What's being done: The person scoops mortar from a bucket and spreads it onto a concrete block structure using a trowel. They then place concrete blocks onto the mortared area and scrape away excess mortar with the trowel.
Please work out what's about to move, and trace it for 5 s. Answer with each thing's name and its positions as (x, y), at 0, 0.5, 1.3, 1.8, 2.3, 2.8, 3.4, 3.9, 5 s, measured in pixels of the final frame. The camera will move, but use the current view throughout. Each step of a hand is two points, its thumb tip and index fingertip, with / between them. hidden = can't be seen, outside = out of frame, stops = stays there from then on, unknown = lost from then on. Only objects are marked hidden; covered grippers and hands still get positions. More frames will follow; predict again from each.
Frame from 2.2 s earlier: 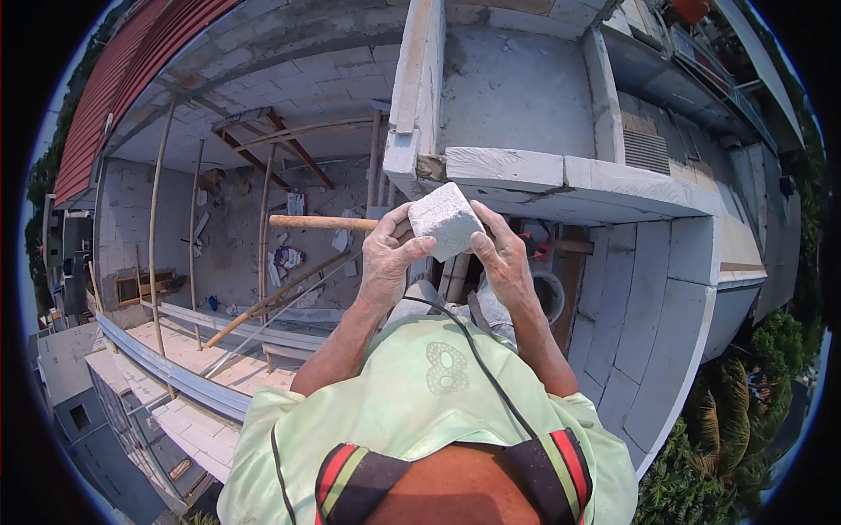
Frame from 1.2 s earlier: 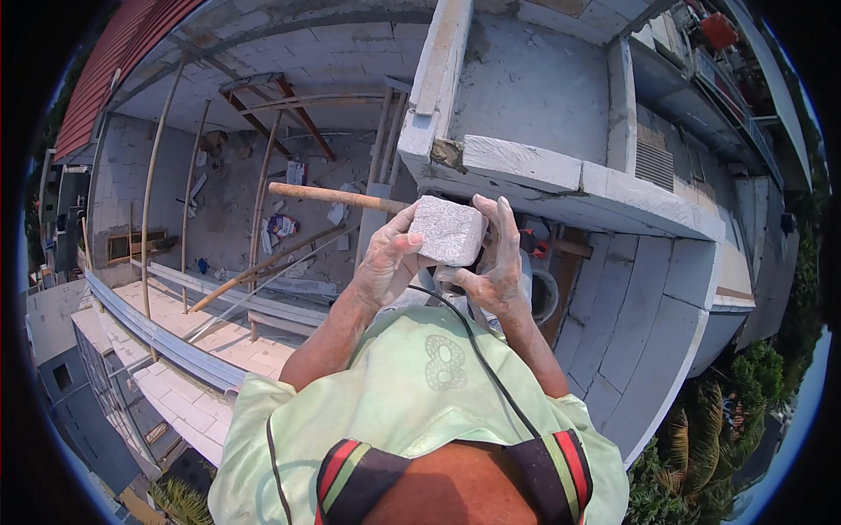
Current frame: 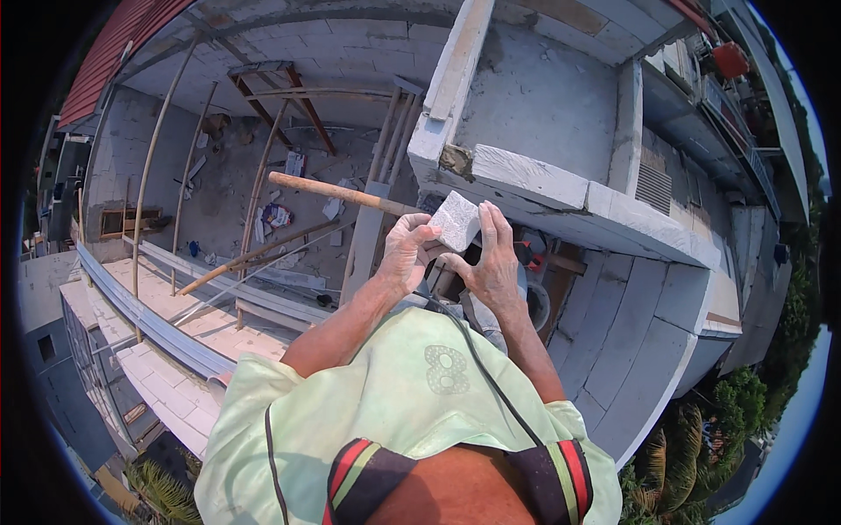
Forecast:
small white concrete block: (455, 220) (447, 217) (457, 151) stops
left hand: (435, 228)/(428, 217) (449, 235)/(432, 215) (341, 298)/(317, 285) (338, 312)/(313, 303) (337, 317)/(314, 304) (340, 314)/(317, 300) (343, 315)/(321, 301) (345, 316)/(323, 302) (385, 236)/(363, 199)
right hand: (445, 260)/(486, 205) (456, 247)/(467, 191) (465, 173)/(465, 125) (463, 174)/(460, 127) (463, 177)/(461, 135) (462, 176)/(460, 136) (466, 179)/(461, 133) (469, 178)/(464, 132) (519, 205)/(543, 189)

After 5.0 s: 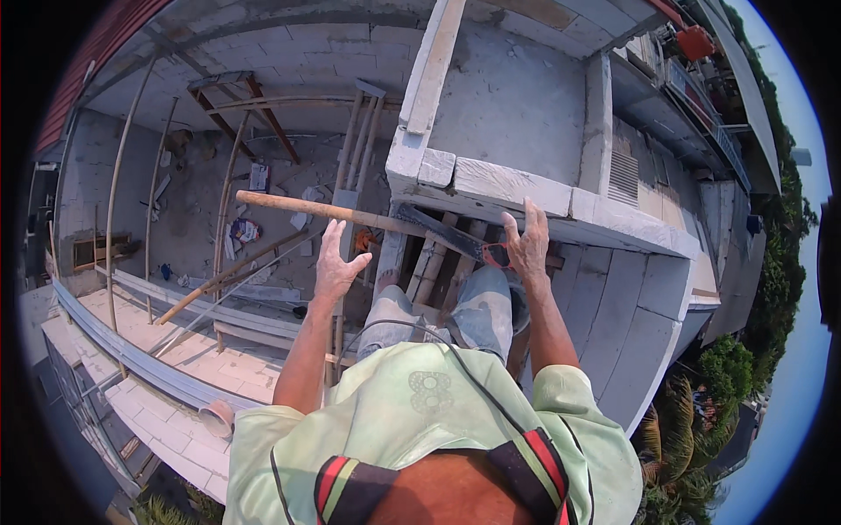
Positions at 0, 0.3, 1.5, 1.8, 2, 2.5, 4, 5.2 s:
left hand: (368, 259)/(341, 223) (411, 213)/(403, 162) (421, 189)/(445, 149) (423, 189)/(446, 150) (423, 191)/(446, 150) (424, 196)/(445, 152) (425, 202)/(431, 156) (421, 197)/(435, 145)
right hand: (503, 218)/(526, 199) (489, 277)/(511, 262) (447, 201)/(452, 143) (444, 200)/(451, 144) (444, 200)/(452, 145) (468, 195)/(497, 143) (493, 202)/(518, 172) (489, 201)/(515, 172)

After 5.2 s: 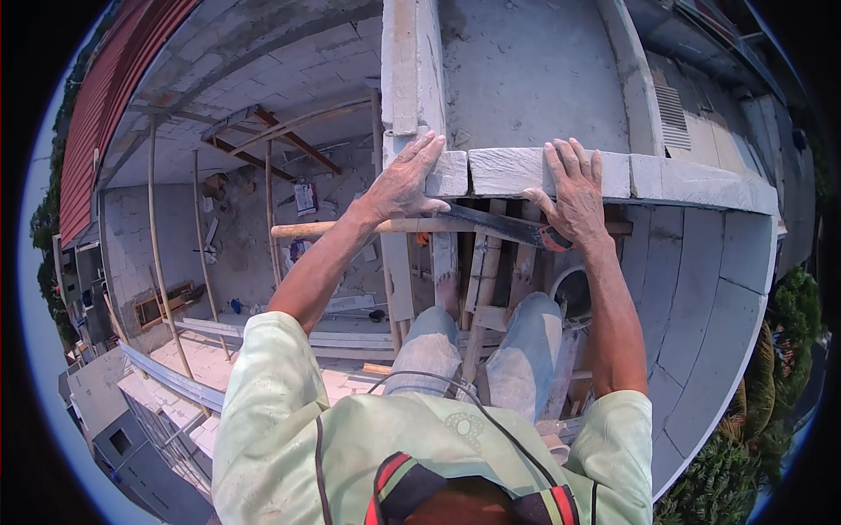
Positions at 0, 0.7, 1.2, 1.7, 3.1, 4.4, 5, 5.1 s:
left hand: (442, 206)/(437, 140) (445, 209)/(444, 148) (428, 198)/(442, 146) (420, 190)/(432, 140) (421, 183)/(441, 139) (419, 182)/(436, 136) (391, 168)/(404, 124) (386, 166)/(398, 122)

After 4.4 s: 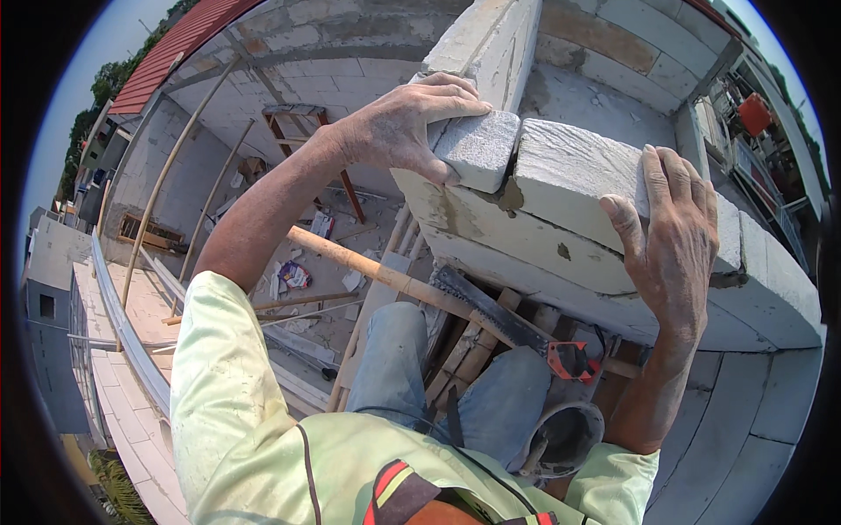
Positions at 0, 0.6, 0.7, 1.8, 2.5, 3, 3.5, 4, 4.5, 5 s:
pointed metal trowel: (537, 449) (537, 449) (537, 449) (574, 465) (496, 276) (450, 244) (422, 235) (449, 271) (509, 262) (630, 390)
left hand: (438, 173)/(489, 111) (411, 134)/(454, 81) (405, 129)/(448, 78) (438, 164)/(484, 108) (440, 167)/(490, 109) (435, 171)/(490, 112) (436, 170)/(490, 114) (433, 166)/(487, 108) (435, 169)/(489, 111) (431, 163)/(477, 99)
right hand: (605, 203)/(655, 157) (659, 383)/(682, 371) (653, 396)/(671, 386) (560, 483)/(563, 480) (449, 343)/(462, 325) (395, 292)/(410, 289) (364, 271)/(399, 266) (416, 321)/(441, 322) (487, 308)/(523, 297) (585, 423)/(603, 426)

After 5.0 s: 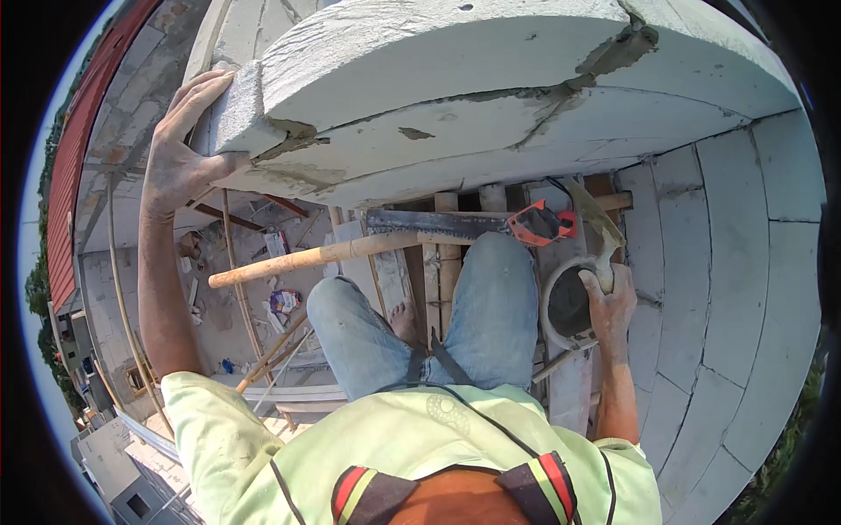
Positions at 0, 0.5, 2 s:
pointed metal trowel: (599, 227) (583, 252) (489, 182)
right hand: (580, 282)/(603, 274) (587, 304)/(607, 287) (516, 237)/(538, 196)

